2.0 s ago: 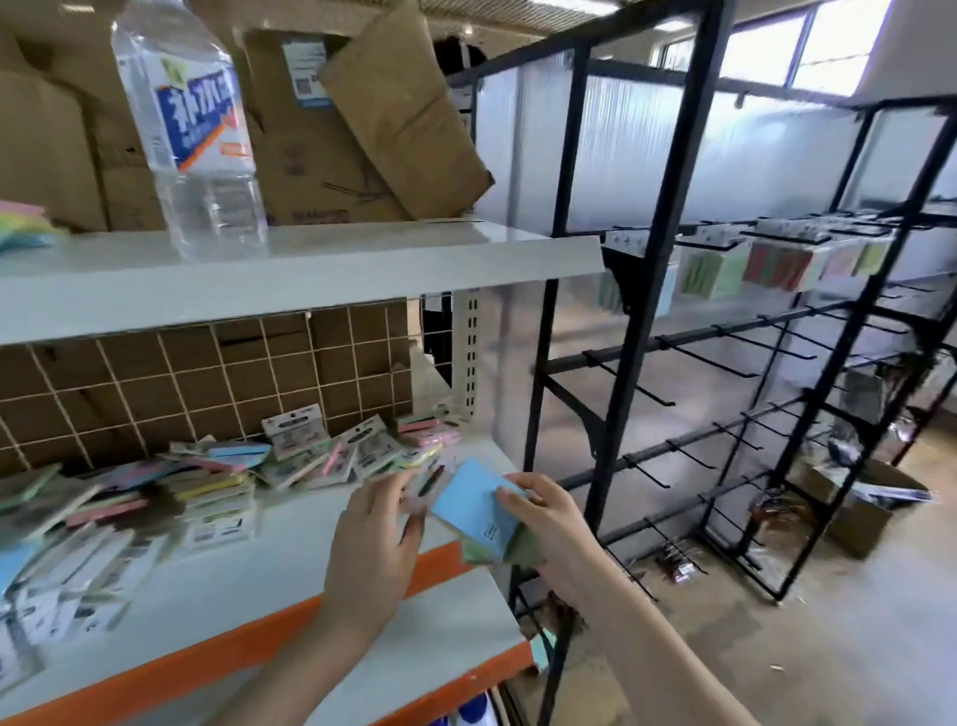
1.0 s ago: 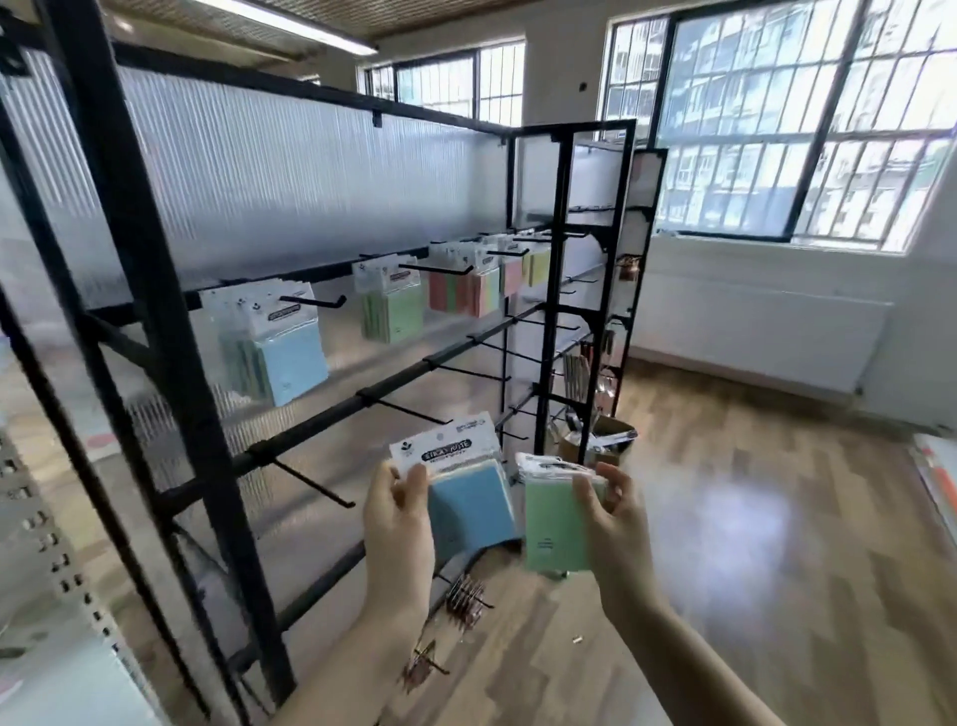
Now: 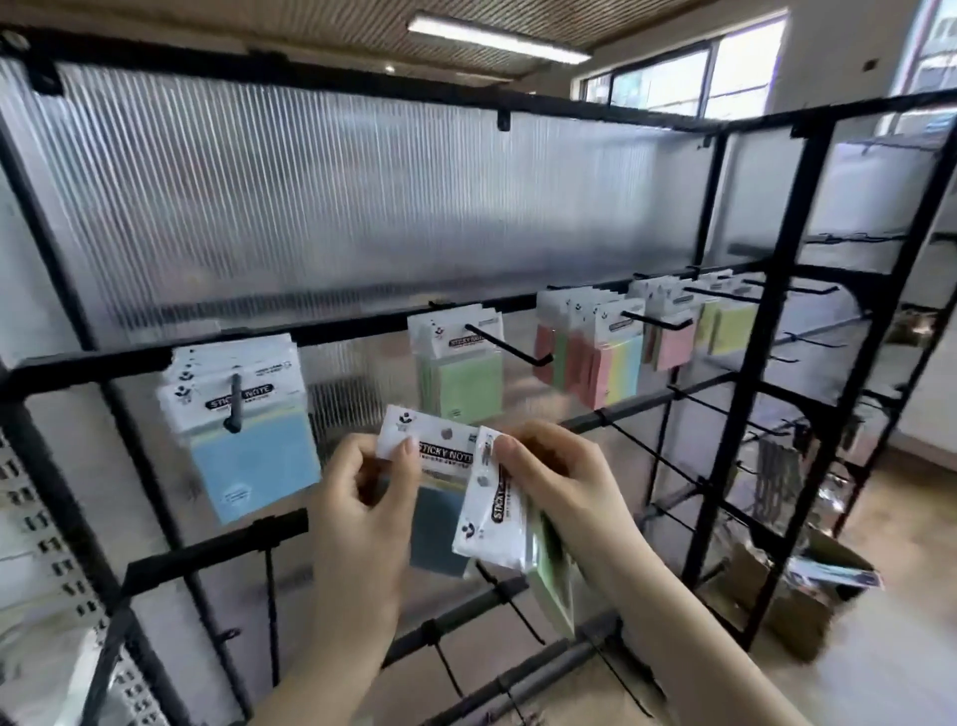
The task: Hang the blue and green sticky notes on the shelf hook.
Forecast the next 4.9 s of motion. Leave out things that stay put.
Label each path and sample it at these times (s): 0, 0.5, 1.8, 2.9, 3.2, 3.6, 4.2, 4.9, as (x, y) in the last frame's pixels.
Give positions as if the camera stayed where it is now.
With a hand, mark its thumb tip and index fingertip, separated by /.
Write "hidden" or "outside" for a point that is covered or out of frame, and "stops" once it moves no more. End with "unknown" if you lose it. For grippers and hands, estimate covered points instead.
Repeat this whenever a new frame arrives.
blue sticky note pack: (434, 494) (253, 551) (242, 444) (255, 445) stops
green sticky note pack: (531, 539) (344, 542) (330, 479) (561, 420) (519, 399) (483, 380) (473, 380) (473, 380)
left hand: (417, 434)/(415, 465) (218, 450)/(226, 486) (187, 432)/(160, 457) (538, 349)/(534, 352) (495, 362)/(451, 348) (447, 359)/(436, 381) (412, 527)/(417, 534) outside
right hand: (492, 440)/(481, 454) (281, 438)/(293, 461) (314, 394)/(326, 410) (549, 354)/(565, 351) (523, 353)/(550, 318) (513, 355)/(518, 343) (502, 489)/(500, 510) outside

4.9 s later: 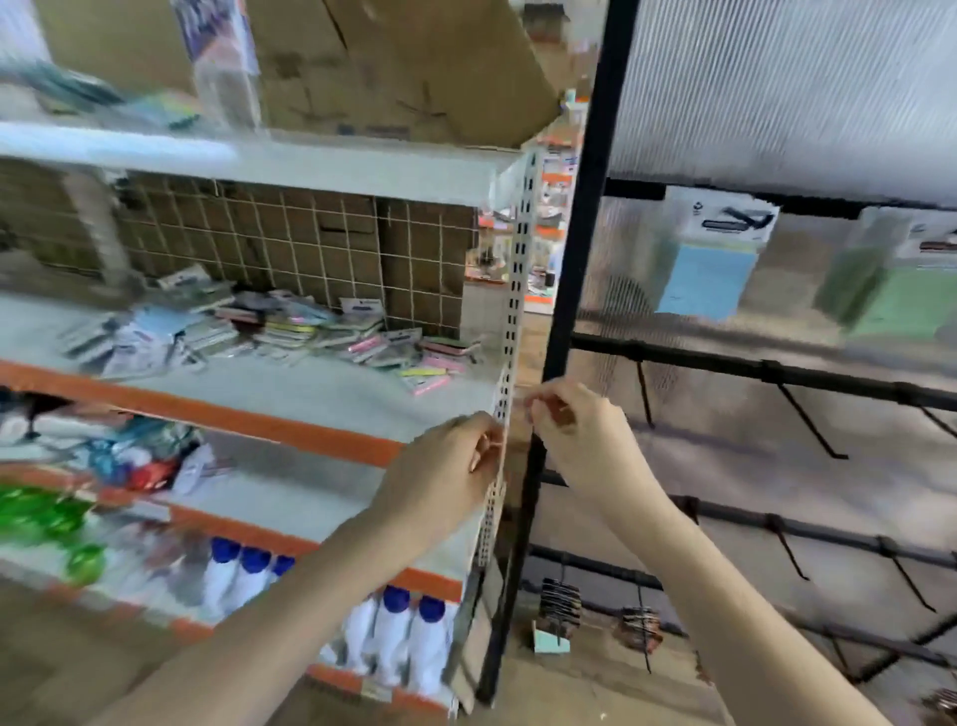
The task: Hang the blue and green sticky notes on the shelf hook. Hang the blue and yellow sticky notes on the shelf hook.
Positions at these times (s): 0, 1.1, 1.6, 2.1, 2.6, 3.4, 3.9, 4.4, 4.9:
blue sticky note pack: hidden hidden hidden hidden hidden (101, 324) (181, 325) (306, 397) (486, 502)
yellow sticky note pack: hidden hidden hidden hidden hidden (209, 321) (274, 344) (378, 464) (572, 577)
left hand: (498, 449)/(503, 438) (164, 355)/(171, 349) (161, 354)/(146, 338) (171, 370)/(152, 357) (143, 356)/(148, 355) (117, 328)/(117, 315) (184, 321)/(213, 318) (318, 403)/(341, 393) (535, 461)/(532, 487)
right hand: (532, 404)/(518, 406) (196, 347)/(196, 352) (183, 340)/(188, 331) (184, 356)/(206, 331) (187, 355)/(200, 347) (224, 318)/(213, 334) (289, 351)/(277, 348) (418, 436)/(396, 441) (647, 538)/(608, 544)

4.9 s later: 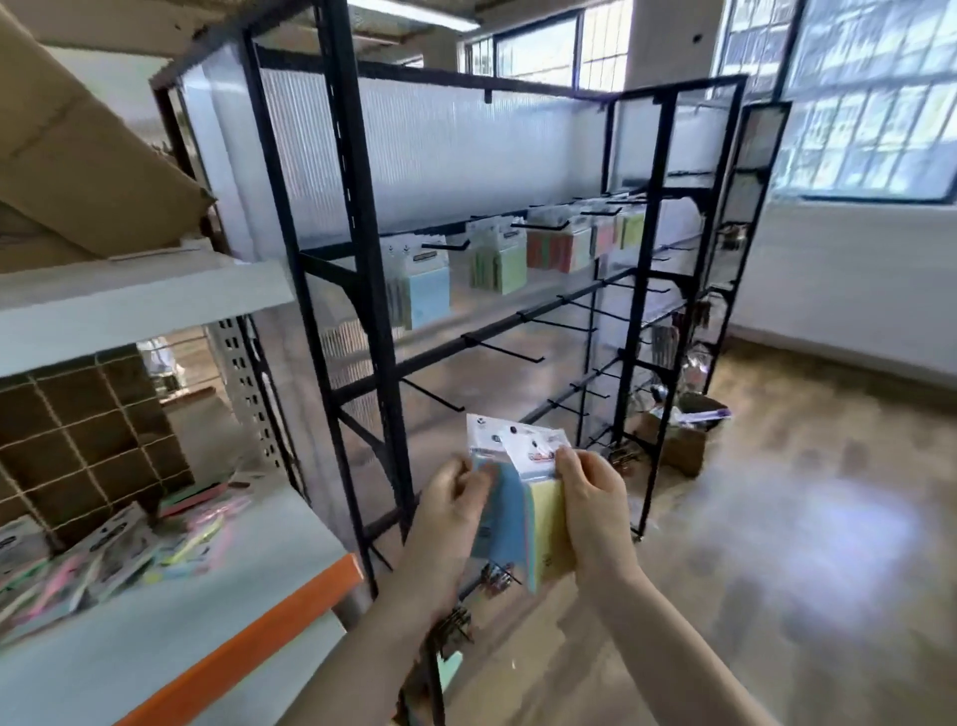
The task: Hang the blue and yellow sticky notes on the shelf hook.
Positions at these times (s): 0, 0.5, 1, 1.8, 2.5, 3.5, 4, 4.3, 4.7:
blue sticky note pack: (499, 501) (529, 371) (482, 281) (427, 277) (437, 285) stops
yellow sticky note pack: (546, 509) (565, 359) (521, 279) (476, 289) (522, 299) (685, 240) (691, 211) (688, 207) (647, 214)
left hand: (492, 454)/(500, 473) (512, 326)/(522, 334) (482, 250)/(492, 256) (426, 258)/(397, 261) (488, 288)/(491, 305) (675, 224)/(673, 234) (684, 190)/(672, 213) (678, 194)/(672, 209) (632, 214)/(622, 220)
right hand: (560, 446)/(546, 471) (557, 314)/(553, 331) (513, 247)/(509, 267) (450, 248)/(457, 257) (506, 265)/(507, 282) (685, 228)/(682, 237) (689, 195)/(694, 207) (676, 199)/(690, 206) (639, 216)/(641, 211)

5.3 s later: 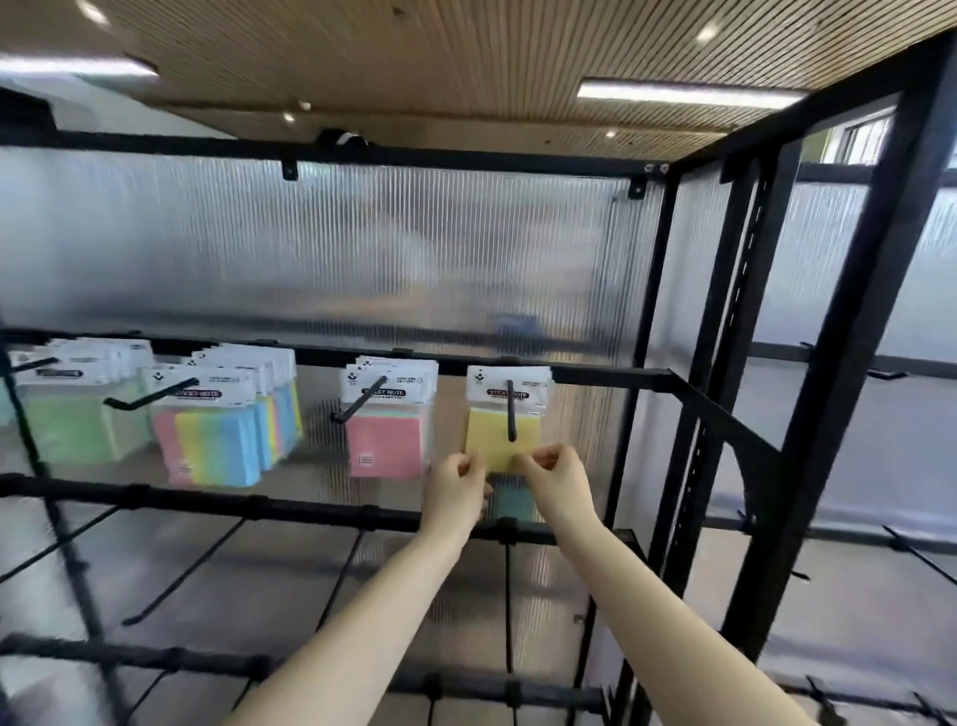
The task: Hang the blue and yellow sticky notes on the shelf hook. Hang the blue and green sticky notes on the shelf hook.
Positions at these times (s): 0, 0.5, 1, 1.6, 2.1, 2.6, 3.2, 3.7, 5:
left hand: (478, 450)/(490, 471) (366, 553)/(372, 579) outside outside outside outside outside outside outside
right hand: (517, 451)/(529, 458) (423, 535)/(430, 555) (33, 585)/(45, 607) outside outside outside outside outside outside

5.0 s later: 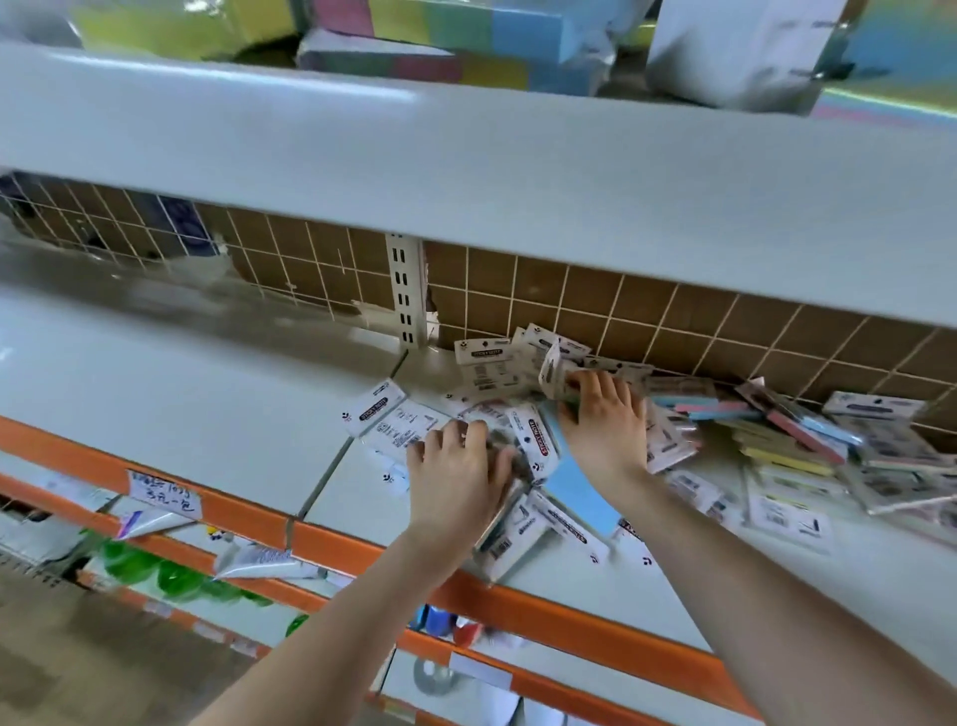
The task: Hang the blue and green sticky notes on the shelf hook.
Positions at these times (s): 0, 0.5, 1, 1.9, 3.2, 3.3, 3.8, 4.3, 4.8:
blue sticky note pack: (401, 427) (393, 424) (402, 436) (521, 507) hidden hidden hidden hidden hidden
green sticky note pack: (576, 382) (576, 388) (657, 409) (686, 503) hidden hidden hidden hidden hidden
left hand: (504, 443)/(478, 435) (440, 432)/(417, 420) (419, 429)/(415, 426) (498, 439)/(490, 471) unknown
right hand: (557, 396)/(576, 383) (573, 412)/(581, 395) (678, 405)/(670, 405) (743, 499)/(727, 499) unknown

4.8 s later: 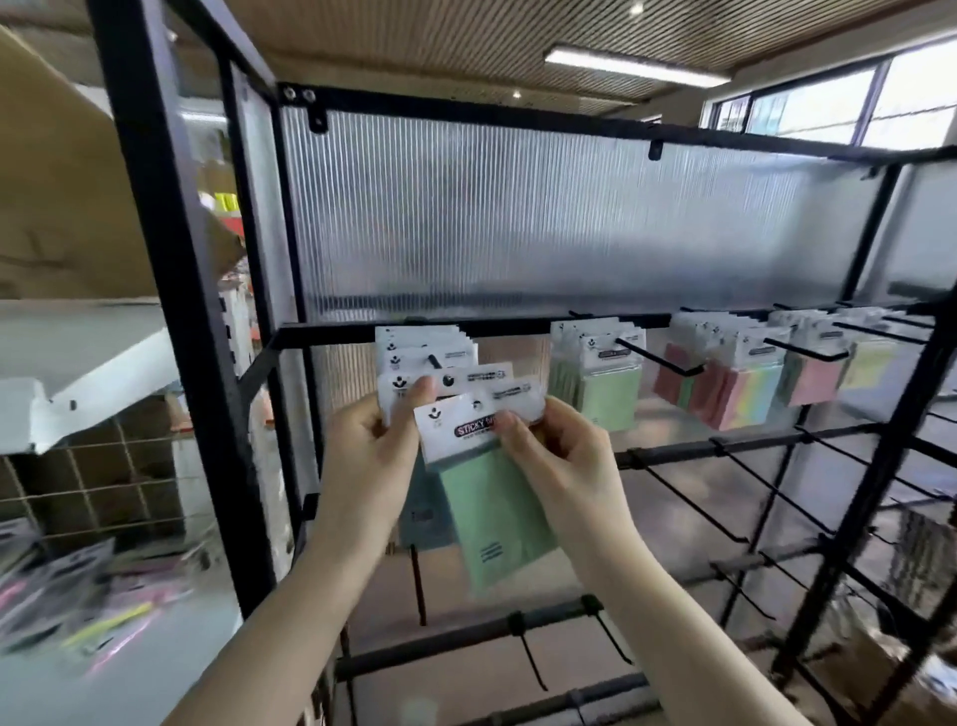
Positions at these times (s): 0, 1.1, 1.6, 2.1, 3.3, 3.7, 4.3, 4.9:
blue sticky note pack: (429, 464) (419, 410) (437, 412) (437, 412) (437, 412) (437, 412) (437, 412) hidden
green sticky note pack: (492, 486) (477, 444) (578, 450) (708, 417) (611, 377) (611, 382) (611, 382) hidden
left hand: (431, 381)/(439, 421) (407, 381)/(390, 392) (532, 398)/(530, 413) (688, 363)/(703, 387) (579, 367)/(573, 378) (558, 430)/(556, 438) (394, 611)/(397, 613) outside
right hand: (497, 414)/(495, 433) (475, 392)/(488, 399) (573, 401)/(585, 408) (704, 377)/(709, 383) (627, 351)/(633, 361) (613, 445)/(614, 449) (414, 553)/(406, 565) outside

